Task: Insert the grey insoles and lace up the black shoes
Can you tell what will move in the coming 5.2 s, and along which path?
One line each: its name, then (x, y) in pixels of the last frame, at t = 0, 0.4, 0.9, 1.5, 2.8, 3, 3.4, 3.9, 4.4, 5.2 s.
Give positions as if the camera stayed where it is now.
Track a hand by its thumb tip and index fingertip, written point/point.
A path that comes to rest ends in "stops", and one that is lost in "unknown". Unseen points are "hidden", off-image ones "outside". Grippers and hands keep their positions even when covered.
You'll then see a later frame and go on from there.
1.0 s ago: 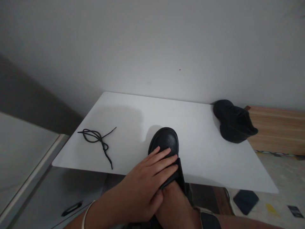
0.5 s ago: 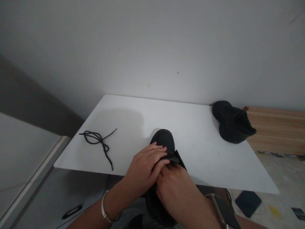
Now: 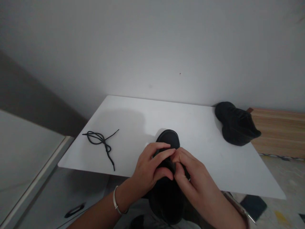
black leather shoe: (167, 176) (168, 177) (167, 174) (165, 171) (123, 116) (106, 107) (104, 111) stops
black leather shoe: (236, 124) (236, 124) (236, 124) (236, 124) (236, 124) (236, 124) (236, 124) (236, 124) (214, 144) (167, 160)
grey insole: hidden (185, 189) (73, 134) (93, 141) (92, 143) stops
black shoelace: (238, 114) (238, 114) (238, 114) (238, 114) (238, 114) (238, 114) (238, 114) (238, 114) (218, 132) (170, 148)
left hand: (176, 181)/(175, 151) (170, 167)/(171, 171) (84, 114)/(96, 118) (80, 145)/(89, 146) (107, 135)/(112, 133) (93, 119)/(92, 118) (96, 120)/(96, 118) (128, 154)/(138, 149) (148, 171)/(159, 169) (160, 162)/(171, 155)
right hand: (176, 163)/(176, 175) (221, 187)/(178, 176) (175, 170)/(170, 163) (177, 166)/(171, 165) (199, 163)/(198, 158) (198, 164)/(196, 159) (195, 165)/(192, 162) (237, 142)/(253, 133) (210, 157)/(216, 153) (177, 169)/(175, 162)

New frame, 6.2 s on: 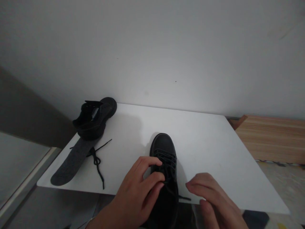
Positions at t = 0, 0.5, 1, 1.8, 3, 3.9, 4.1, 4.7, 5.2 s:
black shoelace: (166, 167) (166, 165) (167, 166) (172, 169) (169, 163) (167, 160) (167, 160) (171, 160) (179, 156)
left hand: (156, 182)/(165, 183) (151, 169)/(153, 176) (154, 169)/(155, 172) (157, 175)/(157, 183) (151, 161)/(152, 164) (151, 155)/(153, 155) (153, 156)/(155, 158) (154, 157)/(153, 160) (149, 155)/(147, 157)
right hand: (196, 194)/(185, 187) (177, 172)/(176, 172) (179, 170)/(178, 175) (196, 172)/(186, 184) (182, 161)/(183, 166) (178, 163)/(177, 164) (175, 161)/(175, 163) (185, 158)/(187, 162) (224, 159)/(223, 162)

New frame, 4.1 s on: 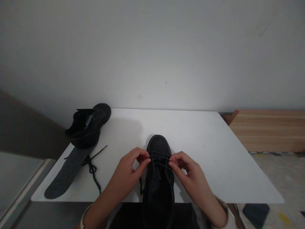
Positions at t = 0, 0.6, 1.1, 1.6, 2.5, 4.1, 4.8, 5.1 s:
black shoelace: (160, 162) (162, 161) (170, 158) (167, 158) (163, 155) (206, 134) (187, 149) hidden
left hand: (148, 159)/(150, 161) (147, 160)/(147, 163) (142, 158)/(140, 161) (122, 161)/(119, 162) (153, 159)/(159, 158) (174, 151)/(184, 158) (163, 135)/(170, 136) (154, 141)/(167, 138)
right hand: (170, 162)/(169, 164) (178, 158)/(180, 162) (213, 156)/(214, 158) (213, 167)/(208, 168) (166, 153)/(164, 156) outside (193, 144)/(190, 144) (189, 154)/(184, 154)

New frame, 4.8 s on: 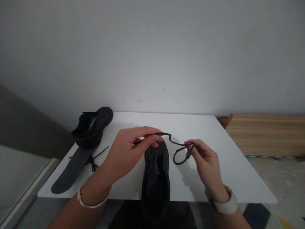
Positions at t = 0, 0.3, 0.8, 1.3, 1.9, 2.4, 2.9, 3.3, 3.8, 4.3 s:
black shoelace: (175, 144) (168, 153) (118, 181) (108, 159) (101, 156) stops
left hand: (159, 134)/(165, 135) (150, 138)/(160, 135) (134, 151)/(137, 158) (112, 146)/(112, 146) (119, 162)/(118, 144) (146, 180)/(150, 180) (139, 207)/(128, 213) (136, 209)/(124, 218) (136, 184)/(132, 186) (151, 170)/(159, 165)
right hand: (188, 144)/(185, 144) (182, 152)/(177, 151) (150, 171)/(140, 168) (166, 165)/(159, 168) (159, 181)/(154, 163) (161, 164)/(155, 163) (162, 171)/(154, 162) (162, 164)/(155, 162) (162, 153)/(159, 151) (163, 156)/(161, 155)

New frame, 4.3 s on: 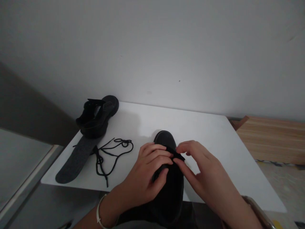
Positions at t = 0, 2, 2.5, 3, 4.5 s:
black leather shoe: (167, 176) (167, 178) (166, 189) (166, 189) (142, 126)
grey insole: hidden (182, 195) (172, 211) (122, 167) (103, 158)
left hand: (164, 170)/(175, 167) (163, 164)/(175, 155) outside/(170, 205) (96, 183)/(93, 165) (117, 167)/(121, 155)
right hand: (179, 157)/(178, 156) (183, 180)/(190, 192) unknown

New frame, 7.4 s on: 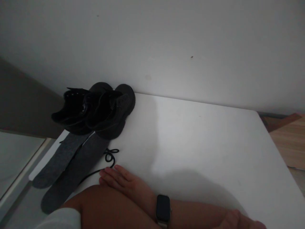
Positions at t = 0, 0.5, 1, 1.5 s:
right hand: (108, 193)/(101, 180) (109, 188)/(100, 180) (109, 190)/(100, 180) (103, 199)/(97, 189)

